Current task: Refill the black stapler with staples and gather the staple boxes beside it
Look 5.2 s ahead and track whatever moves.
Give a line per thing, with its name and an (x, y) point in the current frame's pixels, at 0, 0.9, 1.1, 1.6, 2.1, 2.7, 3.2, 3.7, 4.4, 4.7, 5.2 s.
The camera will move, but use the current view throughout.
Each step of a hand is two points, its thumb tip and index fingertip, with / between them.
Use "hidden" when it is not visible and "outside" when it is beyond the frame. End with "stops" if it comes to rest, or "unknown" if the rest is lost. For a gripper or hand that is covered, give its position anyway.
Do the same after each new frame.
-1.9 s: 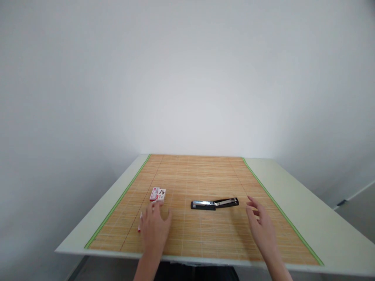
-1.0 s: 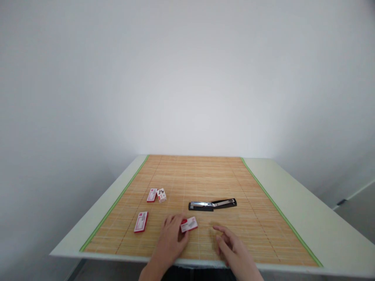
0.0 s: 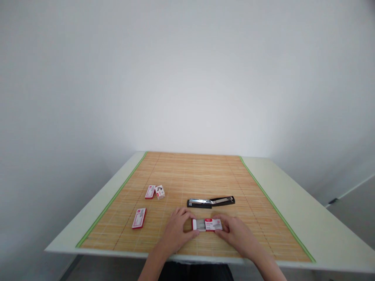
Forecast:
black stapler: (211, 203) (211, 203) (211, 203) (211, 203) (211, 203) (211, 203) (215, 212) (214, 213) (215, 212) (202, 211) (208, 210)
strip of silver staples: hidden (204, 221) (208, 221) (209, 222) (210, 224) (206, 224) (200, 212) (201, 213) hidden hidden hidden
left hand: (197, 232)/(197, 221) (198, 233)/(197, 221) (198, 233)/(197, 220) (194, 232)/(194, 221) (202, 235)/(201, 223) (193, 212)/(190, 196) (198, 222)/(198, 213) (198, 222)/(198, 212) (198, 222)/(197, 212) (198, 222)/(197, 212) (195, 216)/(197, 206)
right hand: (219, 231)/(213, 221) (210, 220)/(206, 222) (217, 220)/(215, 223) (213, 223)/(212, 223) (217, 233)/(213, 227) (207, 226)/(206, 227) (202, 213)/(202, 214) (207, 213)/(206, 211) (229, 206)/(230, 204) (200, 211)/(202, 208) (212, 211)/(209, 208)

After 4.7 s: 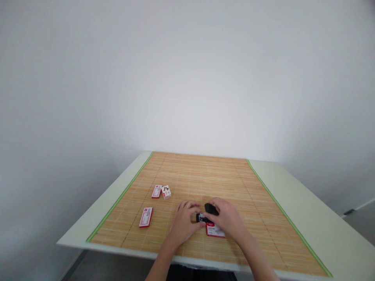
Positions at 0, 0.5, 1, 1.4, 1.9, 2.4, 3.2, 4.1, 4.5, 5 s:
black stapler: (210, 214) (216, 213) (228, 213) (223, 216) (214, 219) stops
red and white staple box: (215, 230) (215, 230) (209, 227) (202, 226) (206, 227) (206, 228) hidden hidden hidden hidden
red and white staple box: (156, 191) (156, 191) (156, 191) (156, 191) (156, 191) (156, 191) (206, 226) (208, 226) (208, 226) hidden
red and white staple box: (146, 217) (146, 217) (146, 217) (146, 217) (146, 217) (146, 217) (146, 217) (172, 218) (203, 223) (207, 224)
left hand: (205, 225)/(204, 215) (202, 218)/(204, 208) (211, 234)/(217, 218) (207, 245)/(206, 218) (214, 247)/(212, 218) (156, 201)/(159, 185) (205, 240)/(211, 219) (174, 228)/(173, 208) (209, 238)/(205, 217) (211, 239)/(210, 221)
right hand: (207, 213)/(210, 210) (220, 214)/(217, 211) (228, 217)/(230, 210) (223, 222)/(221, 220) (215, 225)/(214, 220) (220, 222)/(217, 217) (217, 225)/(214, 219) (217, 224)/(215, 218) (216, 226)/(213, 220) (216, 226)/(213, 221)

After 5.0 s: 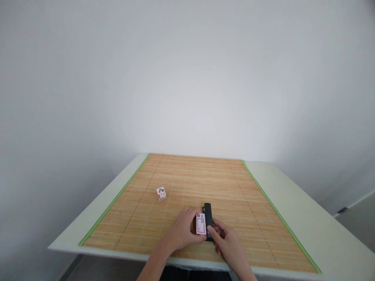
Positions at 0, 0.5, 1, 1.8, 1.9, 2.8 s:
black stapler: (208, 221) (209, 221) (208, 220) (208, 221) (208, 221) (231, 217)
red and white staple box: (201, 224) (200, 224) (200, 224) (201, 224) (201, 224) (226, 221)
small white patterned staple box: (161, 194) (161, 194) (191, 199) (199, 207) (199, 206) (219, 204)
left hand: (204, 239)/(203, 221) (165, 195)/(157, 184) (190, 195)/(189, 192) (199, 207)/(200, 201) (199, 207)/(200, 200) (222, 211)/(220, 203)
right hand: (209, 226)/(207, 221) (210, 226)/(208, 221) (211, 233)/(213, 218) (204, 239)/(209, 217) (204, 239)/(209, 217) (231, 235)/(231, 213)

